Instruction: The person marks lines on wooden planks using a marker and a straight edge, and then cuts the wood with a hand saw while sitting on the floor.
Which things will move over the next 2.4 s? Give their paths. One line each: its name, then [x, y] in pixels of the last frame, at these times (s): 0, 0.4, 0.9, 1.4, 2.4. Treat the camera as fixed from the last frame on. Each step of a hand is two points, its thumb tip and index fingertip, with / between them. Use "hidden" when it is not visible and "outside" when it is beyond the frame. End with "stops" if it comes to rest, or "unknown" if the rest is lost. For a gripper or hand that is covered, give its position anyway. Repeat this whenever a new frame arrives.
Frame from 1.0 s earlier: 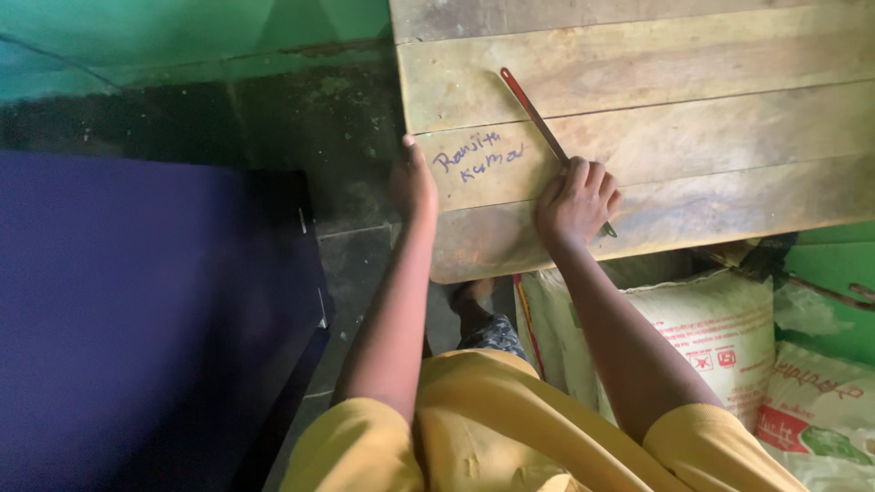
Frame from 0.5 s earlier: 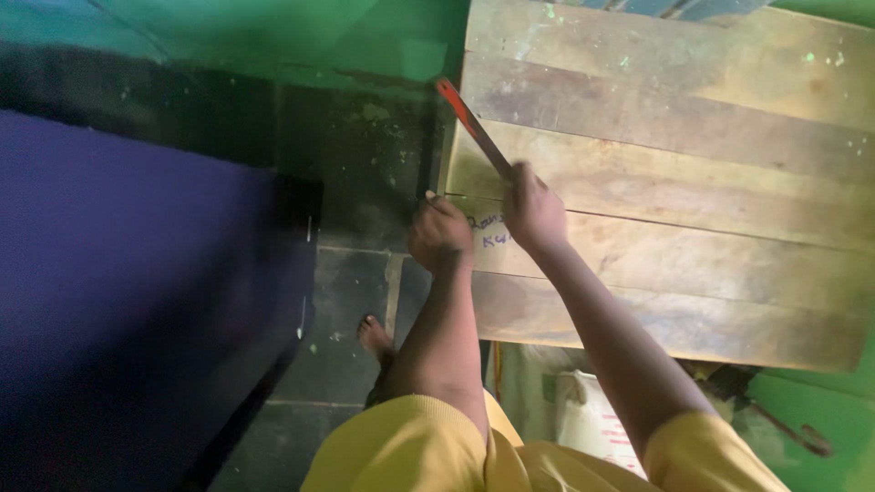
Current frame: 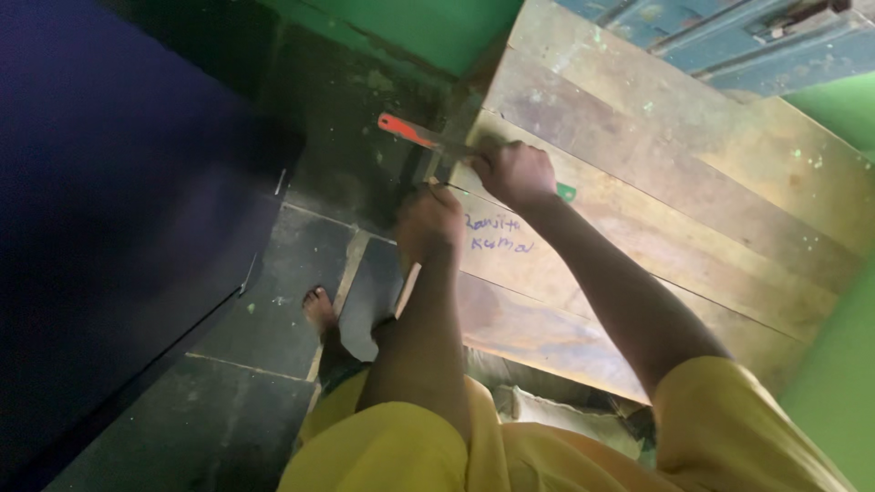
hacksaw blade with red and green ends: [476, 157] [490, 142] [475, 174] [469, 184] [504, 149]
right hand: [485, 152]/[499, 149] [489, 140]/[500, 139] [483, 173]/[490, 164] [472, 178]/[485, 174] [502, 158]/[514, 152]

